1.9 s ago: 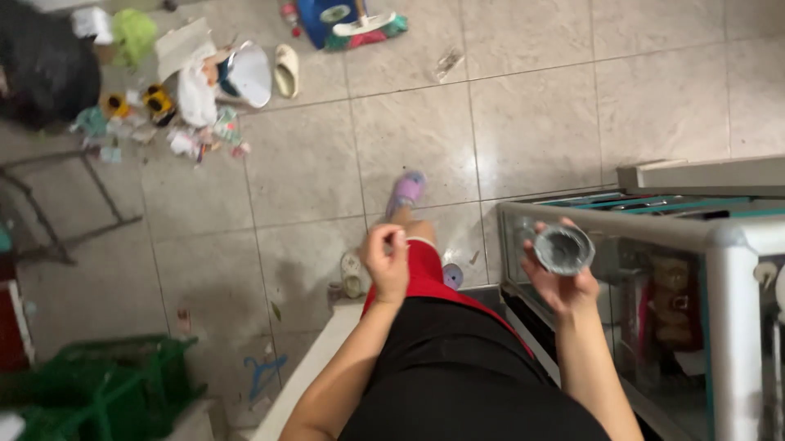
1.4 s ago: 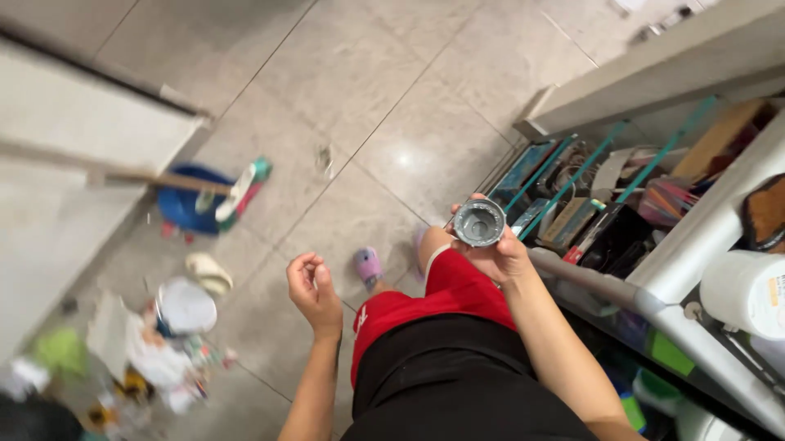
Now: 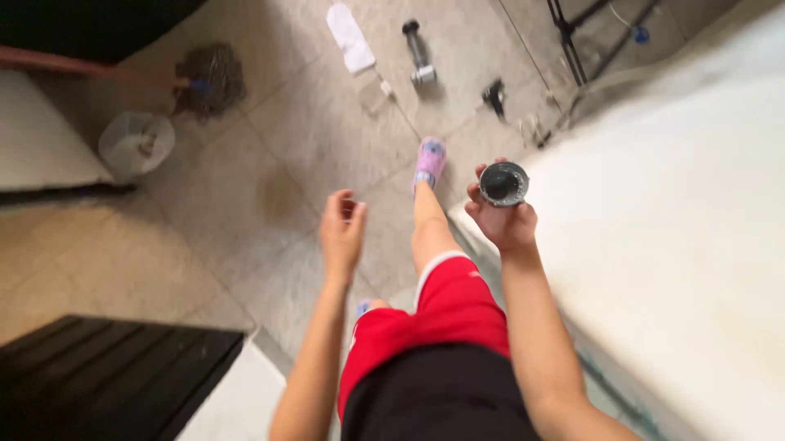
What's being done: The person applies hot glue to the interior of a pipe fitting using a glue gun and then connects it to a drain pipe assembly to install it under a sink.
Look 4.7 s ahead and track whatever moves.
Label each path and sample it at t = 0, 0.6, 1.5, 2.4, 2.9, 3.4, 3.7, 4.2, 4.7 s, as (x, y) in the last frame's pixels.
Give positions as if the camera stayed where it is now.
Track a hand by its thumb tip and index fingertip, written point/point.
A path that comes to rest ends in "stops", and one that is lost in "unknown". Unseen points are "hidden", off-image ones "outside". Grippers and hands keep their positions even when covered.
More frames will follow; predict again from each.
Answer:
round gray plastic trap cap: (503, 184) (498, 114) (491, 83) outside outside outside (507, 1) (476, 11) (465, 40)
gray drain pipe assembly with black end: (420, 59) (420, 59) (428, 48) outside outside outside outside outside outside
left hand: (362, 205)/(350, 194) (415, 105)/(416, 123) (408, 84)/(418, 90) outside outside outside outside outside outside
right hand: (520, 210)/(501, 166) (506, 121)/(497, 110) (502, 84)/(498, 77) (454, 1)/outside (471, 12)/outside outside (473, 57)/outside (452, 46)/outside outside/(424, 42)

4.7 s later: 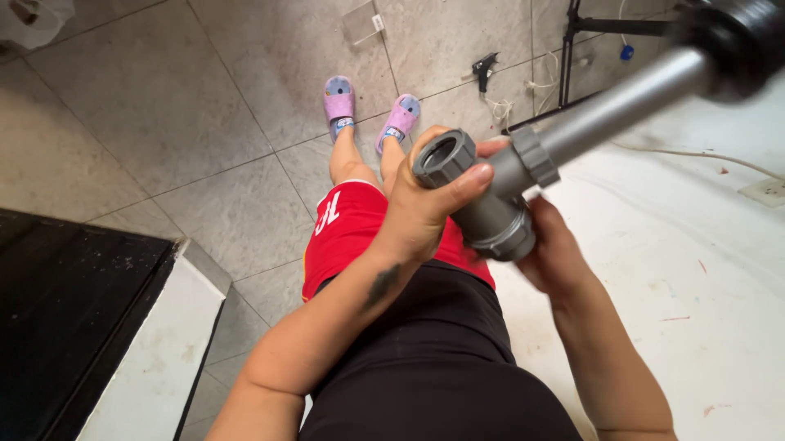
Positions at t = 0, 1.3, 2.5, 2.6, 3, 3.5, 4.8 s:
round gray plastic trap cap: (509, 241) (461, 212) (510, 261) (517, 258) (527, 237) (356, 253) outside
gray drain pipe assembly with black end: (546, 149) (507, 127) (586, 220) (592, 224) (615, 192) (447, 204) outside
left hand: (488, 174)/(472, 154) (448, 156)/(441, 125) (516, 187)/(520, 169) (522, 187)/(538, 168) (520, 173)/(548, 148) (397, 205)/(384, 178) outside
right hand: (536, 186)/(470, 194) (484, 203)/(436, 168) (541, 236)/(463, 233) (543, 212)/(471, 236) (555, 194)/(515, 238) (312, 229)/(396, 218) outside

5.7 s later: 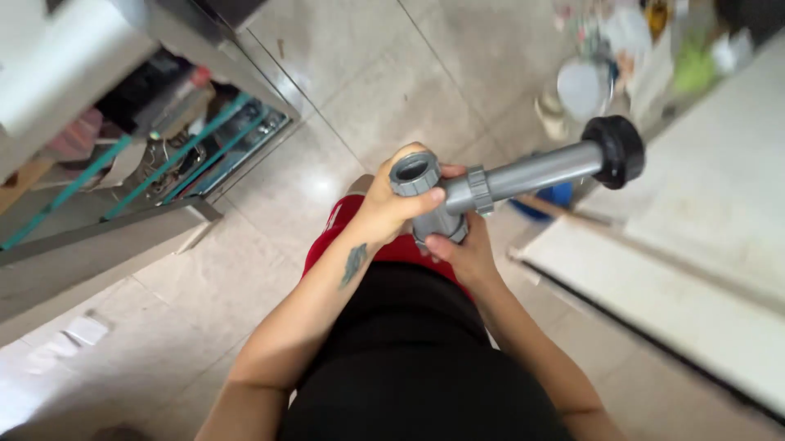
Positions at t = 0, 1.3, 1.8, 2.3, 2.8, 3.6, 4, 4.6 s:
round gray plastic trap cap: (443, 236) hidden outside outside outside outside outside outside
gray drain pipe assembly with black end: (500, 184) outside outside outside outside outside outside outside
left hand: (441, 191)/(435, 162) outside outside outside outside outside outside outside
right hand: (430, 235)/(436, 194) outside outside outside outside outside outside outside

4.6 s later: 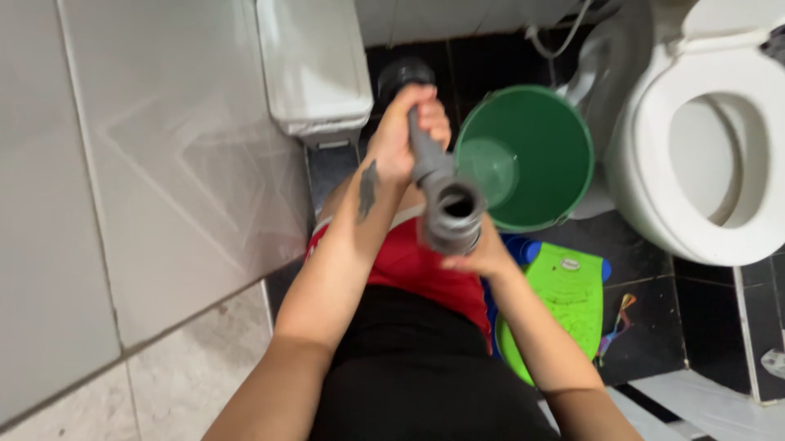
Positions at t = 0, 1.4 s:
gray drain pipe assembly with black end: (428, 157) outside
left hand: (431, 88)/(426, 96) outside/(393, 0)
right hand: (446, 262)/(441, 202) (419, 51)/(462, 23)

